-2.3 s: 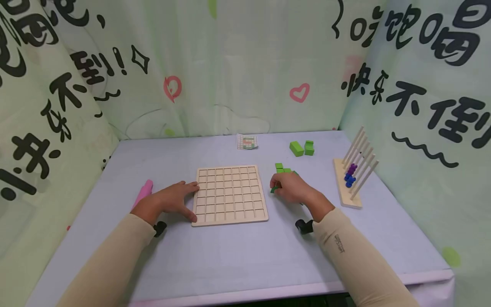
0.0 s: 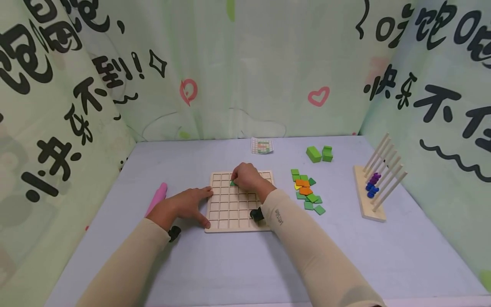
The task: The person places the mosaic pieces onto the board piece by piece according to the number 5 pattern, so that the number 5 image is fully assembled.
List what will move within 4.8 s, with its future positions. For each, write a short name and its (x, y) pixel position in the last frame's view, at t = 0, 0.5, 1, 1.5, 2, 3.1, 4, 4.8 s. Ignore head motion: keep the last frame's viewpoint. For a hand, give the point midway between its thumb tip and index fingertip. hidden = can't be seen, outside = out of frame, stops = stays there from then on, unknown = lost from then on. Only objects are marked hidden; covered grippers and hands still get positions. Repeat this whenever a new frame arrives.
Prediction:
orange square mosaic piece: (300, 182) (300, 182) (299, 183) (299, 183) (299, 183) (265, 183) (234, 189) (231, 190)
right hand: (240, 180) (245, 180) (280, 180) (304, 181) (305, 182) (272, 182) (241, 186) (238, 187)

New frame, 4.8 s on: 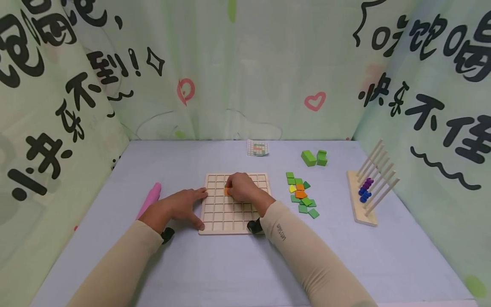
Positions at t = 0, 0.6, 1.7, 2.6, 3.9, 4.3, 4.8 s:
orange square mosaic piece: (301, 194) (301, 194) hidden (300, 193) (260, 190) (242, 194) (228, 197)
right hand: (234, 189) (237, 189) (296, 190) (304, 193) (267, 191) (249, 192) (235, 196)

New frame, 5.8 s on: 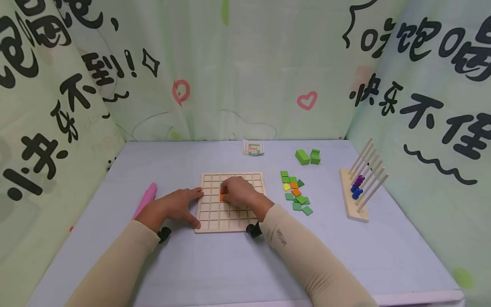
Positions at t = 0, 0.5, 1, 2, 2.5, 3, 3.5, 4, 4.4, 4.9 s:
orange square mosaic piece: (294, 185) (294, 185) (294, 186) (294, 186) (295, 187) (294, 187) (275, 184) (250, 188) (235, 192) (232, 197)
right hand: (230, 194) (249, 190) (283, 183) (299, 184) (300, 186) (300, 186) (280, 185) (257, 187) (242, 191) (240, 194)

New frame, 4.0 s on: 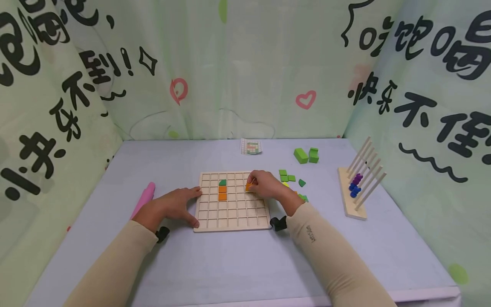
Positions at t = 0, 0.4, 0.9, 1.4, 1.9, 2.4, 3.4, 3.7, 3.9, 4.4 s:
orange square mosaic piece: (249, 187) (233, 191) (231, 195) stops
orange square mosaic piece: (294, 193) (294, 193) (294, 193) (294, 193) (294, 193) (293, 193) (293, 194) (293, 193) (293, 192) (279, 186)
right hand: (255, 186) (241, 190) (238, 193) (237, 193) (245, 191) (275, 188) (297, 193) (298, 193) (298, 191) (285, 185)

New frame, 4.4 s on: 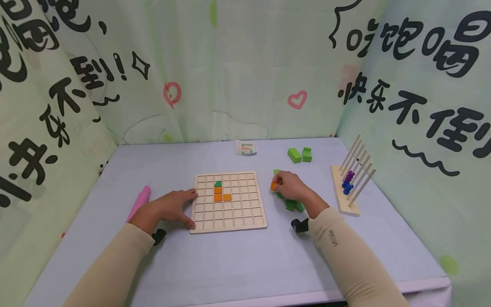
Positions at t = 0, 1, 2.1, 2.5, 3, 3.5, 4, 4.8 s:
orange square mosaic piece: (274, 186) (237, 194) stops
right hand: (280, 185) (245, 192) (241, 194) (244, 193) (266, 181) (283, 171) (284, 172) (278, 171)

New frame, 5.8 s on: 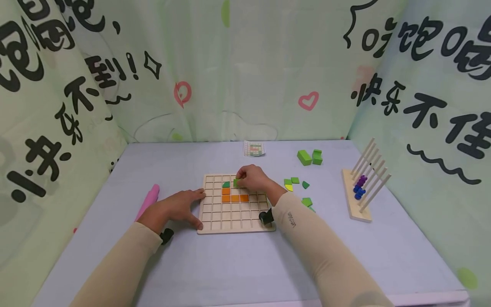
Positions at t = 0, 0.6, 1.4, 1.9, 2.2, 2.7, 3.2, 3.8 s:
right hand: (244, 180) (241, 181) (246, 180) (271, 179) (283, 178) (301, 176) stops

